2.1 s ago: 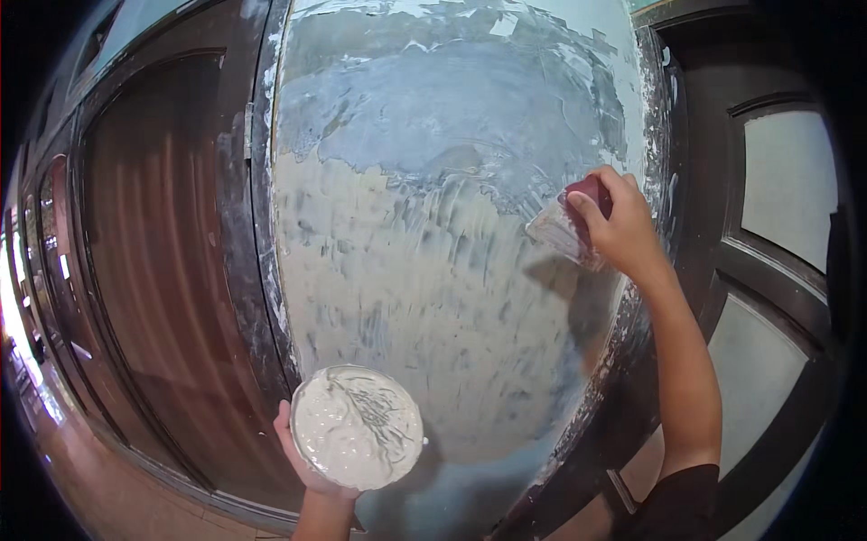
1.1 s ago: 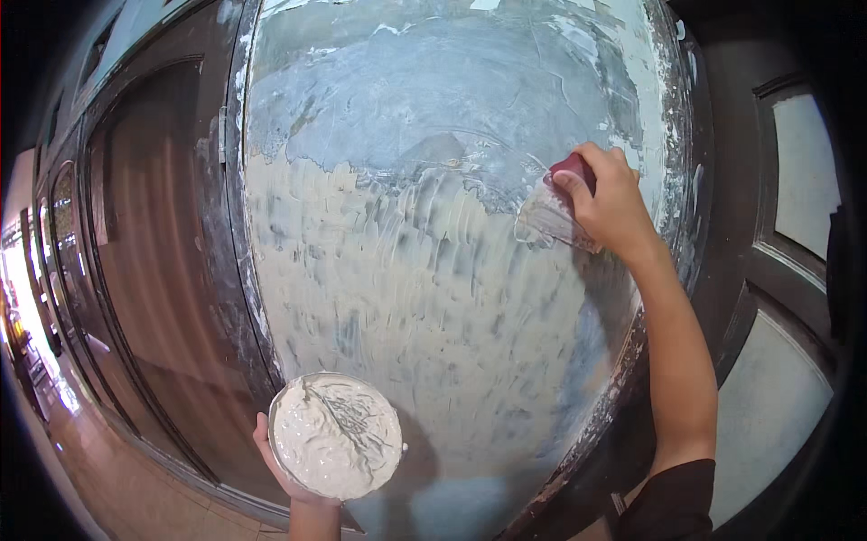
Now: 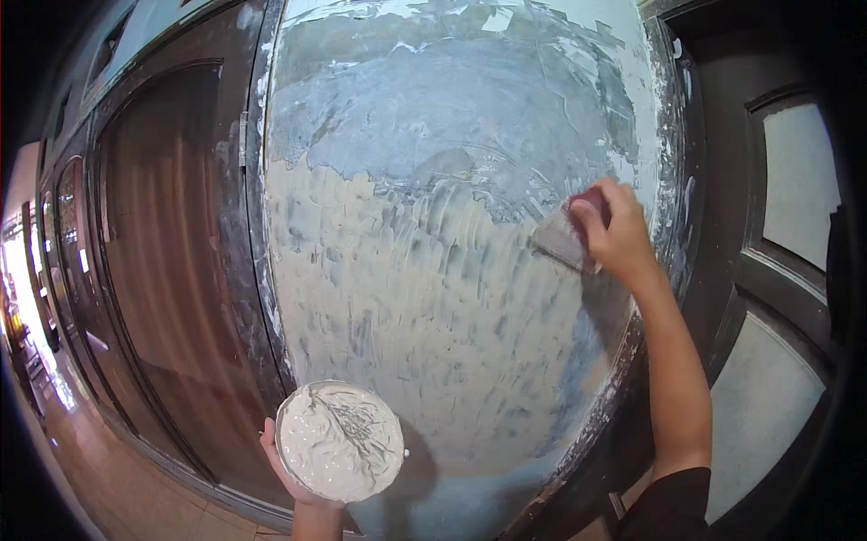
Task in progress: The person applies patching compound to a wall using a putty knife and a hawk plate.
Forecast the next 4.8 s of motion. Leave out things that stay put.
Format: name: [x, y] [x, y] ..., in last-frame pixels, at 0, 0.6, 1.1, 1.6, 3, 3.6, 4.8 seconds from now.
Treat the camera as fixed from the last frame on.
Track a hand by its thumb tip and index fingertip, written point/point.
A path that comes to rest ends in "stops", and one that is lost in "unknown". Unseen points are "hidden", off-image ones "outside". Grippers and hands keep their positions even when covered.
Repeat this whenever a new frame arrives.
round tub of white patching compound: [340, 441] [351, 439] [349, 419] [339, 433] [330, 433] [364, 432] [369, 428]
red-handled putty knife: [570, 231] [565, 226] [467, 363] [426, 411] [414, 433] [468, 404] [589, 225]
left hand: [262, 417]/[314, 388] [271, 415]/[325, 386] [268, 392]/[327, 362] [269, 402]/[323, 379] [264, 406]/[317, 382] [291, 406]/[347, 380] [295, 411]/[346, 380]
right hand: [578, 204]/[588, 194] [567, 202]/[579, 191] [500, 391]/[473, 387] [444, 468]/[430, 460] [439, 466]/[409, 465] [508, 419]/[477, 414] [589, 203]/[597, 187]

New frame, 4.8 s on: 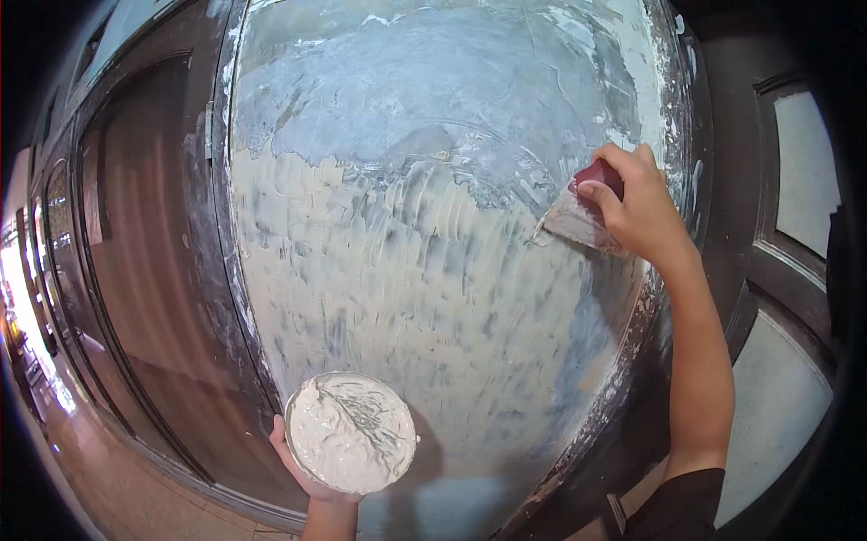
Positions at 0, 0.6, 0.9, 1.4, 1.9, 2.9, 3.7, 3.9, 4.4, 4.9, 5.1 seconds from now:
round tub of white patching compound: [349, 433] [338, 435] [335, 438] [331, 443] [324, 446] [322, 450] [321, 453] [316, 453] [322, 455] [328, 457] [338, 457]
red-handled putty knife: [585, 211] [579, 213] [556, 208] [581, 210] [562, 211] [572, 219] [584, 207] [570, 226] [583, 215] [590, 212] [561, 244]
left hand: [272, 417]/[323, 383] [262, 419]/[313, 385] [260, 420]/[310, 386] [254, 427]/[304, 393] [250, 430]/[298, 397] [246, 432]/[295, 399] [245, 434]/[296, 403] [242, 437]/[289, 404] [247, 438]/[296, 406] [251, 441]/[301, 407] [260, 443]/[311, 408]
right hand: [585, 186]/[594, 169] [580, 193]/[584, 177] [569, 198]/[561, 175] [585, 185]/[584, 161] [574, 192]/[562, 166] [574, 195]/[576, 167] [587, 180]/[606, 153] [578, 196]/[596, 169] [585, 189]/[609, 174] [594, 181]/[618, 176] [568, 211]/[594, 194]

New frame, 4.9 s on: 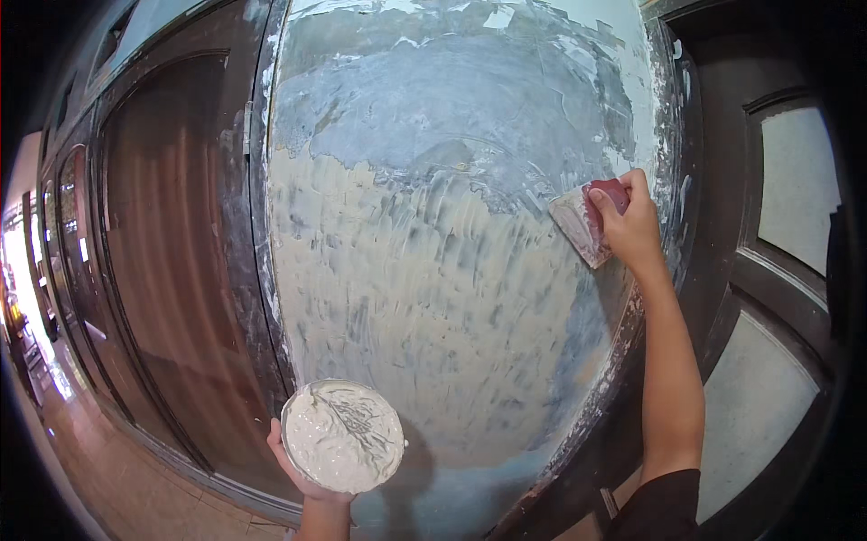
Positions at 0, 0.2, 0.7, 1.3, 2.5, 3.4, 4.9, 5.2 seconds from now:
round tub of white patching compound: [341, 436] [351, 436] [374, 450] [376, 463] [336, 516] [346, 510] [357, 514] [364, 510]
red-handled putty knife: [587, 220] [560, 247] [576, 245] [601, 212] [436, 484] [401, 511] [410, 511] [408, 504]
left hand: [268, 419]/[319, 388] [277, 421]/[329, 389] [298, 439]/[348, 405] [300, 450]/[349, 417] [284, 491]/[326, 482] [310, 488]/[338, 483] [328, 490]/[360, 488] [337, 485]/[367, 485]
right hand: [590, 193]/[613, 188] [567, 218]/[590, 204] [581, 217]/[602, 204] [608, 190]/[623, 186] [442, 471]/[445, 466] [408, 529]/[388, 519] stops

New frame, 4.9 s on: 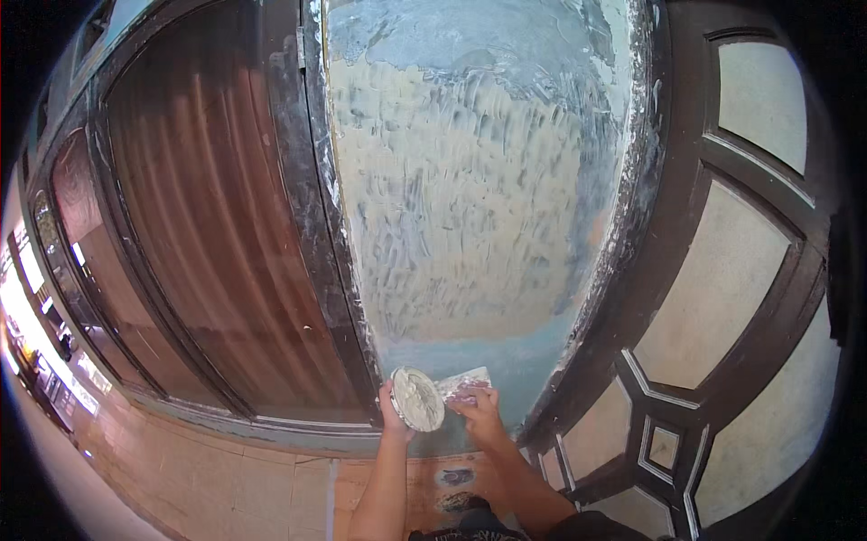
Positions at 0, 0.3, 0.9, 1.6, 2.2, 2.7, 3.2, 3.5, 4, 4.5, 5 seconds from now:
round tub of white patching compound: [417, 399] [423, 395] [438, 383] [428, 414] [363, 428] [350, 422] [352, 422] [353, 422] [355, 413] [353, 411] [348, 407]
red-handled putty knife: [465, 387] [461, 381] [471, 350] [451, 354] [402, 342] [399, 341] [400, 333] [402, 349] [383, 380] [383, 378] [372, 369]
left hand: [387, 380]/[416, 373] [395, 373]/[422, 369] [406, 368]/[433, 357] [388, 415]/[408, 392] [324, 430]/[343, 405] [311, 422]/[333, 401] [313, 419]/[336, 400] [315, 418]/[338, 399] [309, 415]/[341, 392] [307, 406]/[340, 386] [306, 396]/[338, 379]
right hand: [465, 412]/[450, 403] [463, 409]/[445, 401] [476, 377]/[458, 367] [467, 355]/[464, 350] [411, 339]/[411, 333] [407, 338]/[408, 332] [410, 331]/[411, 328] [412, 344]/[412, 339] [403, 385]/[388, 384] [398, 405]/[378, 403] [388, 399]/[367, 397]

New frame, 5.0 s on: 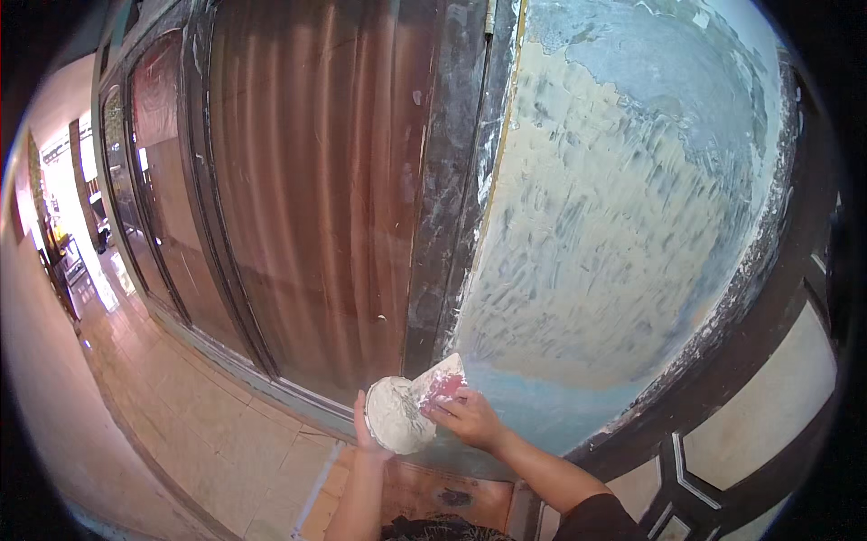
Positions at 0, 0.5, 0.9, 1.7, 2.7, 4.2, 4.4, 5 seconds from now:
round tub of white patching compound: [400, 415] [404, 424] [407, 427] [411, 428] [384, 413] [378, 421] stops
red-handled putty knife: [440, 384] [437, 389] [440, 392] [438, 390] [487, 363] stops
left hand: [357, 391]/[398, 382] [366, 395]/[401, 390] [369, 397]/[404, 392] [378, 398]/[411, 393] [341, 390]/[379, 380] [337, 398]/[373, 388] stops
right hand: [446, 420]/[426, 412] [446, 424]/[426, 419] [447, 423]/[428, 418] [446, 422]/[430, 414] [501, 365]/[502, 358] stops

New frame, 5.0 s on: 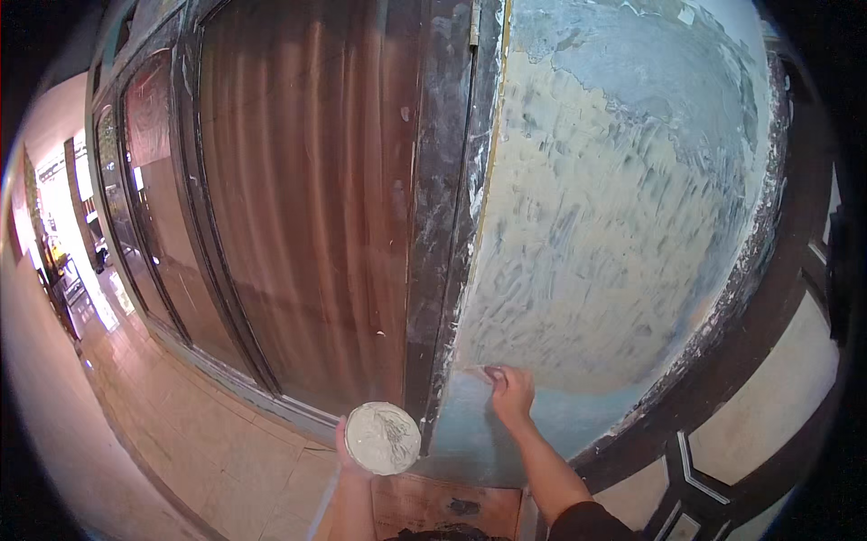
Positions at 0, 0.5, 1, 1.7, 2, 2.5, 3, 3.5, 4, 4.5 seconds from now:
round tub of white patching compound: [382, 438] [384, 438] [412, 424] [399, 393] [406, 387] [419, 387] [433, 387] [430, 385] [431, 377] [430, 370]
red-handled putty knife: [486, 375] [492, 362] [477, 396] [475, 358] [479, 347] [479, 347] [485, 351] [482, 352] [490, 335] [484, 325]
left hand: [339, 417]/[375, 406] [338, 418]/[375, 406] [359, 392]/[403, 382] [331, 355]/[393, 337] [338, 344]/[401, 326] [352, 341]/[416, 322] [373, 337]/[434, 320] [371, 338]/[431, 321] [369, 330]/[430, 312] [369, 324]/[430, 304]
right hand: [498, 377]/[498, 370] [502, 366]/[505, 359] [479, 372]/[472, 368] [507, 391]/[480, 383] [504, 384]/[480, 370] [506, 382]/[483, 370] [511, 386]/[492, 371] [521, 371]/[504, 355] [525, 354]/[508, 336] [512, 354]/[492, 336]

